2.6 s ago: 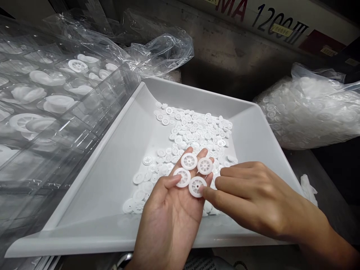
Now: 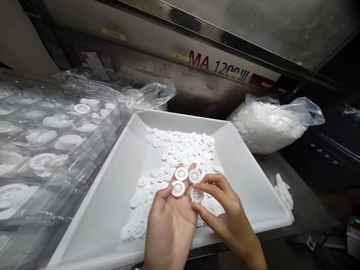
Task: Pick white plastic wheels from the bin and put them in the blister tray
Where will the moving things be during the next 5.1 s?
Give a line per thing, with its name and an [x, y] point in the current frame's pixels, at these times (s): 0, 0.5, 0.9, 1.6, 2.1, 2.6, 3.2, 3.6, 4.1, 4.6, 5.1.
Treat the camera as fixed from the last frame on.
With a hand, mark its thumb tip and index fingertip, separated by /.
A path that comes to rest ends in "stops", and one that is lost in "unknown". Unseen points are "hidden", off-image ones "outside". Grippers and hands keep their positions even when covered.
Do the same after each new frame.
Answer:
handful of white plastic wheels: [188, 184] [189, 185] [190, 186] [191, 186] stops
left hand: [182, 184]/[182, 161] [182, 185]/[180, 165] [182, 187]/[180, 167] [180, 187]/[183, 164] [183, 185]/[187, 164] [191, 181]/[194, 168] [183, 183]/[189, 165] [181, 184]/[189, 168] [183, 183]/[189, 165] stops
right hand: [197, 207]/[193, 190] [198, 208]/[198, 197] [199, 209]/[203, 197] [199, 208]/[205, 195] [199, 210]/[204, 192] [194, 210]/[194, 184] [199, 207]/[200, 180] [204, 201]/[203, 183] [202, 204]/[201, 179] stops

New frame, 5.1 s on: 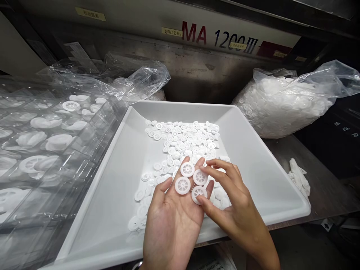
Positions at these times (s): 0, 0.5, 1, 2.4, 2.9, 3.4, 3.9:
left hand: [179, 175]/[187, 157] [180, 177]/[187, 158] [180, 176]/[187, 157] [182, 176]/[188, 156] [184, 176]/[190, 156] [185, 177]/[191, 154] [235, 201]/[231, 167]
right hand: [202, 197]/[201, 171] [202, 199]/[202, 171] [202, 201]/[200, 185] [200, 206]/[196, 188] [201, 199]/[200, 174] [201, 196]/[208, 162] [237, 187]/[220, 156]

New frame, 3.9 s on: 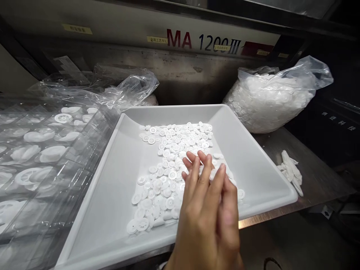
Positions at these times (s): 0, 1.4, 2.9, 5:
left hand: [218, 194]/[213, 163] [198, 191]/[187, 164] unknown
right hand: [223, 181]/[207, 153] [226, 168]/[199, 150] [225, 167]/[196, 150] unknown

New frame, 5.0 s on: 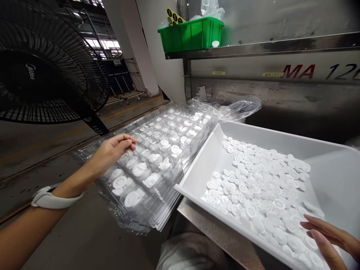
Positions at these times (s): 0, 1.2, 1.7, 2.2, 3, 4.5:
handful of white plastic wheels: hidden hidden hidden hidden [257, 185] [265, 192]
left hand: [135, 139]/[137, 142] [131, 156]/[133, 155] unknown

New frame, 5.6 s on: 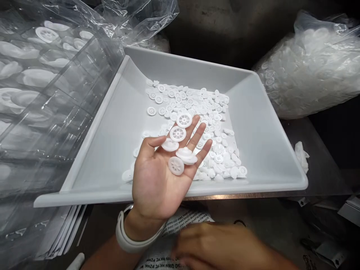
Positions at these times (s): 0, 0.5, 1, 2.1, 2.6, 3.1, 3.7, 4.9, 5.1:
handful of white plastic wheels: [179, 144] [179, 145] [180, 147] [184, 151] [189, 148] [186, 151] [185, 152] [182, 154] [182, 154]
white spoked plastic wheel: hidden hidden [209, 226] [204, 126] [210, 131] [203, 138] [202, 140] [204, 128] [202, 132]
white spoked plastic wheel: [184, 154] [186, 154] [186, 156] [186, 159] [192, 154] [188, 158] [187, 160] stops
left hand: [174, 136]/[181, 125] [175, 135]/[180, 123] [175, 135]/[184, 121] [179, 136]/[177, 130] [183, 136]/[192, 116] [178, 135]/[191, 121] [177, 137]/[187, 123] unknown

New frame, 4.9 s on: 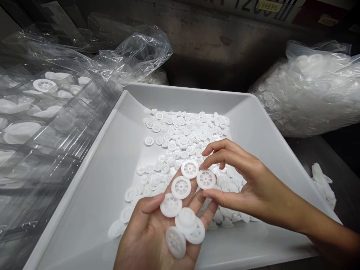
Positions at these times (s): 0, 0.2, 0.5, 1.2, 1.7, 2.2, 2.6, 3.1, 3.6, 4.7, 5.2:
handful of white plastic wheels: [182, 207] [182, 206] [181, 205] [182, 205] [184, 202] [185, 202] [184, 200] [182, 199] [180, 197] [184, 201] [188, 199]
white spoked plastic wheel: [186, 219] [186, 218] [185, 216] [186, 215] [193, 214] [209, 173] [207, 171] [204, 171] [201, 170] hidden hidden
right hand: [206, 197]/[205, 174] [204, 196]/[203, 173] [207, 203]/[203, 166] [215, 192]/[208, 175] [195, 239]/[189, 215] [210, 171]/[215, 186] [216, 171]/[214, 168] [215, 219]/[216, 234] [215, 206]/[216, 217] [219, 178]/[216, 192] [200, 240]/[190, 240]

